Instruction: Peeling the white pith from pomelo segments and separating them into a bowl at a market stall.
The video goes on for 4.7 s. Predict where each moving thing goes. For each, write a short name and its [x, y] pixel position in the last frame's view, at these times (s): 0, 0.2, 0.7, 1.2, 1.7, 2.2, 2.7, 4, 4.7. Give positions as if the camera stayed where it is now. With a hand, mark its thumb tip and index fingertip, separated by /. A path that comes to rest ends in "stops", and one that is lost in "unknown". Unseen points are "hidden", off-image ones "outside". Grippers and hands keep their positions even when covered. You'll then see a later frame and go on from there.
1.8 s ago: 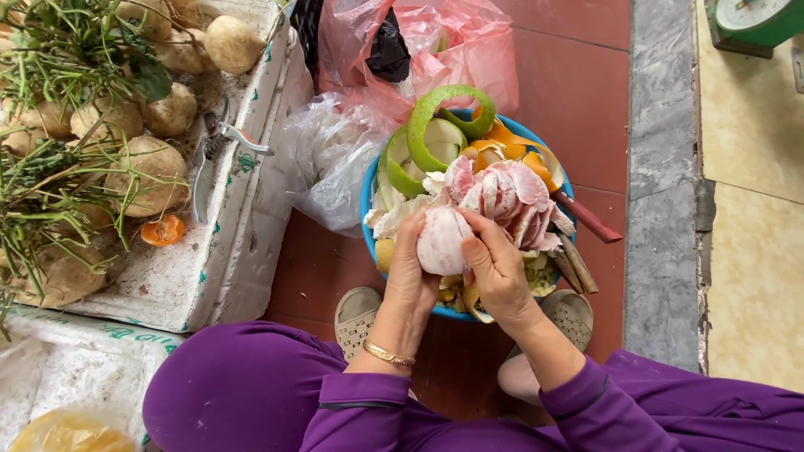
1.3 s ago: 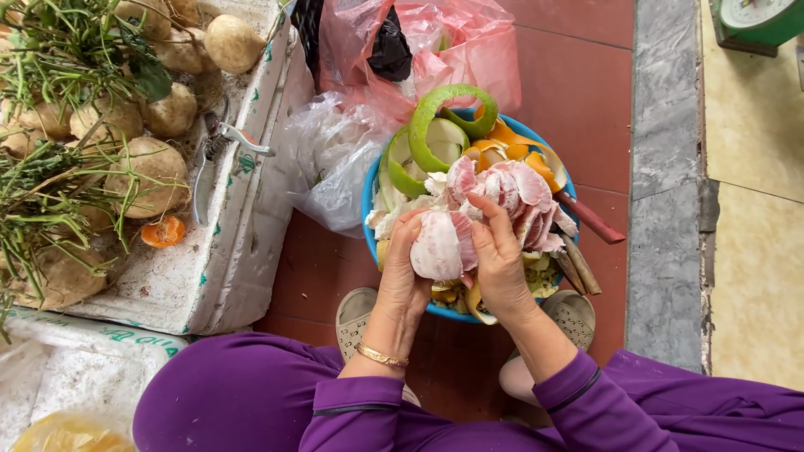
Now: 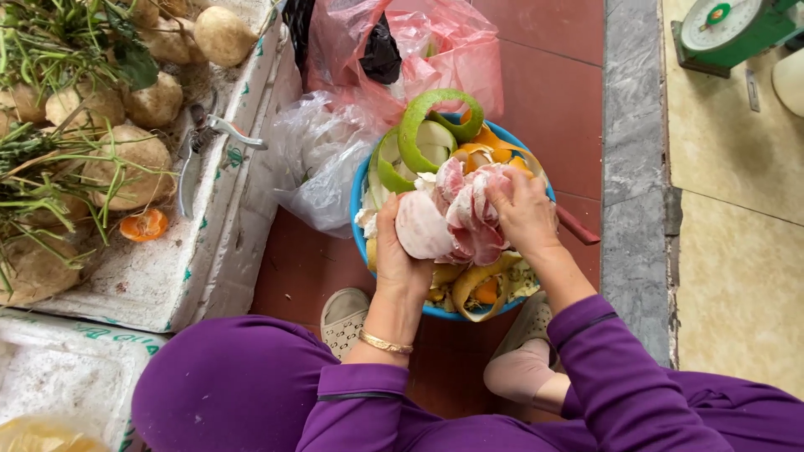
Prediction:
peeled pomelo chunk: [422, 226] [434, 221] [440, 226] [451, 232] [452, 233] [442, 236] [443, 247] [455, 229] [447, 237]
left hand: [391, 193]/[410, 190] [401, 190]/[405, 194] [414, 193]/[403, 191] [428, 197]/[422, 198] [428, 201]/[425, 198] [421, 203]/[425, 200] [434, 214]/[450, 213] [461, 210]/[439, 197] [421, 208]/[421, 209]
right hand: [491, 181]/[508, 172] [496, 187]/[507, 162] [459, 240]/[450, 214] [470, 251]/[457, 201] [477, 225]/[475, 197] [472, 222]/[466, 194] [521, 176]/[527, 157] [474, 242]/[466, 206] [452, 237]/[450, 205]

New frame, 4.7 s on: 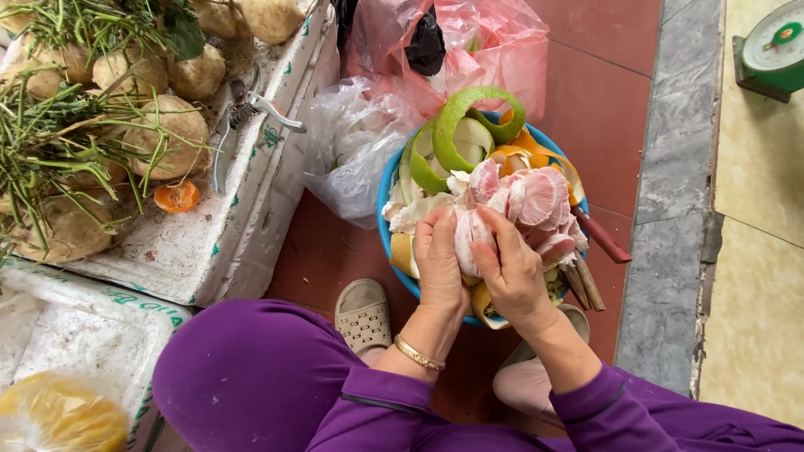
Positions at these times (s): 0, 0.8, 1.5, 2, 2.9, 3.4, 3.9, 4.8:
peeled pomelo chunk: [472, 241] [467, 276] [447, 219] [446, 221] [461, 234] [456, 234] [473, 241] [460, 211]
left hand: [450, 208]/[448, 209] [472, 240]/[493, 241] [422, 197]/[427, 204] [432, 196]/[424, 193] [457, 199]/[449, 199] [435, 204]/[442, 207] [441, 211]/[455, 207] [447, 186]/[446, 187]
right hand: [480, 243]/[482, 209] [516, 288]/[500, 246] [491, 158]/[507, 149] [460, 224]/[454, 198] [473, 246]/[467, 208] [473, 237]/[479, 200] [496, 225]/[482, 212] [511, 182]/[522, 159]

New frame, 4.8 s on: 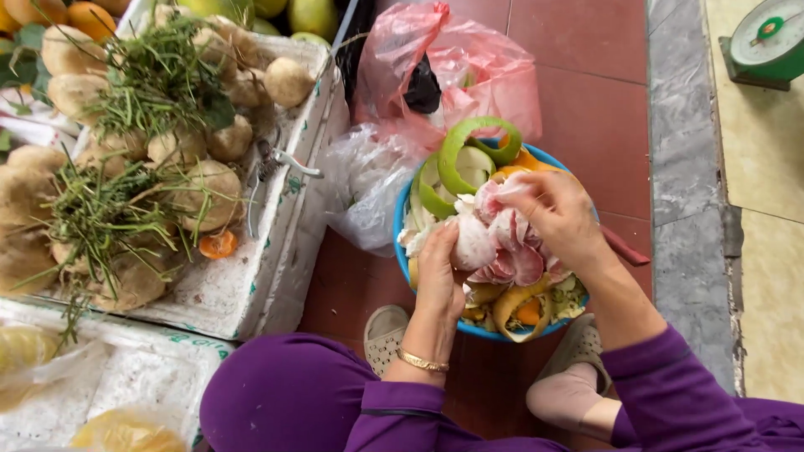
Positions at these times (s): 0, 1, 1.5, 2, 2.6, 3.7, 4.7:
peeled pomelo chunk: [471, 244] [474, 258] [493, 272] [470, 263] [465, 263] [466, 258] [469, 253]
left hand: [453, 223]/[454, 224] [457, 229]/[454, 238] [490, 244]/[486, 247] [451, 234]/[450, 245] [445, 234]/[469, 237] [441, 226]/[448, 232] [448, 229]/[449, 245]
right hand: [512, 209]/[518, 186] [489, 276]/[485, 216] [503, 239]/[500, 237] [485, 253]/[476, 232] [516, 197]/[526, 189] [480, 292]/[471, 248] [460, 267]/[465, 237]

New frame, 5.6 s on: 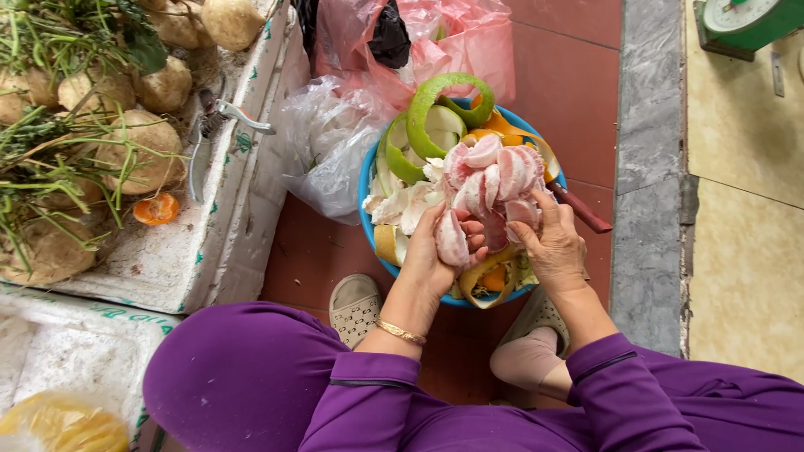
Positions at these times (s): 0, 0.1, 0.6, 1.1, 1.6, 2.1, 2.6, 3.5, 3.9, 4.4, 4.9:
peeled pomelo chunk: [451, 239] [454, 239] [464, 234] [460, 238] [467, 233] [461, 236] [489, 237] [422, 234] [395, 223] hidden hidden
pink plastic bag: [421, 48] [421, 48] [421, 48] [421, 48] [421, 48] [421, 48] [421, 48] [421, 48] [421, 48] [421, 48] [460, 5]
left hand: [441, 203]/[465, 216] [440, 203]/[459, 214] [451, 204]/[456, 205] [444, 203]/[448, 208] [455, 203]/[459, 226] [444, 201]/[456, 219] [491, 252]/[487, 223] [421, 235]/[415, 208] [385, 209]/[376, 203] [423, 210]/[417, 191] [439, 83]/[443, 68]
right hand: [515, 224]/[533, 196] [520, 224]/[545, 201] [467, 231]/[466, 219] [463, 266]/[467, 220] [467, 249]/[463, 213] [471, 231]/[469, 207] [478, 268]/[486, 227] [513, 209]/[507, 203] [404, 205]/[415, 195] [560, 103]/[557, 115] outside

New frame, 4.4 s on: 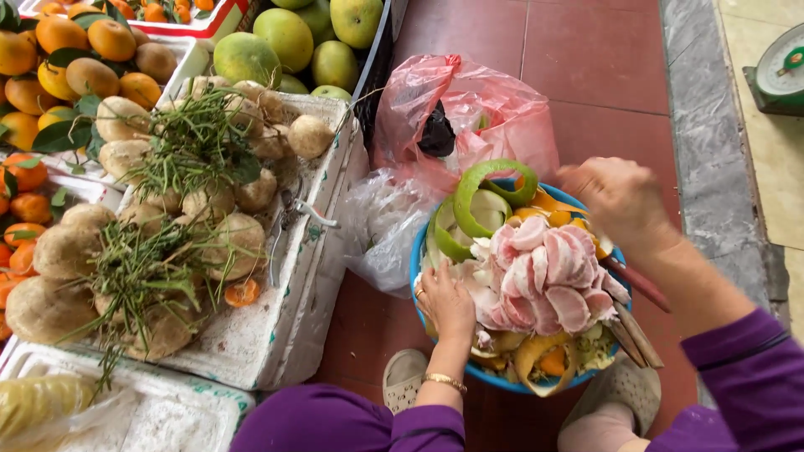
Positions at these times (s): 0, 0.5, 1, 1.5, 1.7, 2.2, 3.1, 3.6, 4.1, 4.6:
pink plastic bag: [465, 123] [464, 118] [451, 124] [457, 130] [460, 134] [454, 131] [390, 118] [411, 125] [411, 125] [449, 155]
clear plastic bag: hidden hidden hidden hidden hidden hidden [470, 52] [497, 138] [370, 229] [466, 262]
clear plastic bag: hidden hidden hidden hidden hidden hidden hidden hidden outside [451, 101]
left hand: [459, 276]/[451, 259] [462, 156]/[463, 142] [429, 148]/[429, 135] [424, 171]/[429, 172] [423, 175]/[427, 176] [419, 171]/[424, 173] [409, 108]/[426, 114] [457, 129]/[433, 131] [335, 200]/[346, 192] [446, 185]/[440, 181]
right hand: [565, 175]/[566, 184] [485, 82]/[477, 79] [469, 85]/[464, 81] [444, 136]/[448, 138] [445, 139]/[447, 137] [449, 158]/[452, 151] [525, 15]/[515, 0] [576, 63]/[588, 65] outside [477, 80]/[477, 84]

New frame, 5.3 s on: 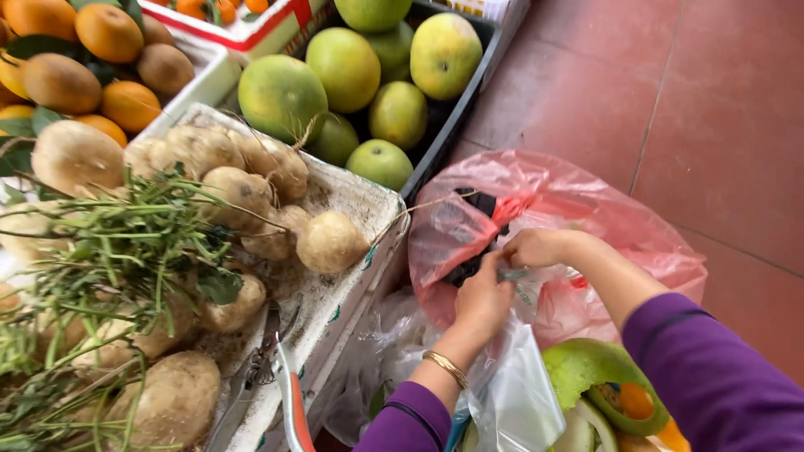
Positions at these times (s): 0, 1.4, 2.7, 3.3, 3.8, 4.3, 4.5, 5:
pink plastic bag: [546, 245] [585, 246] stops
clear plastic bag: [518, 383] outside outside outside outside outside outside outside
right hand: [520, 256]/[521, 262] outside outside outside outside outside outside outside

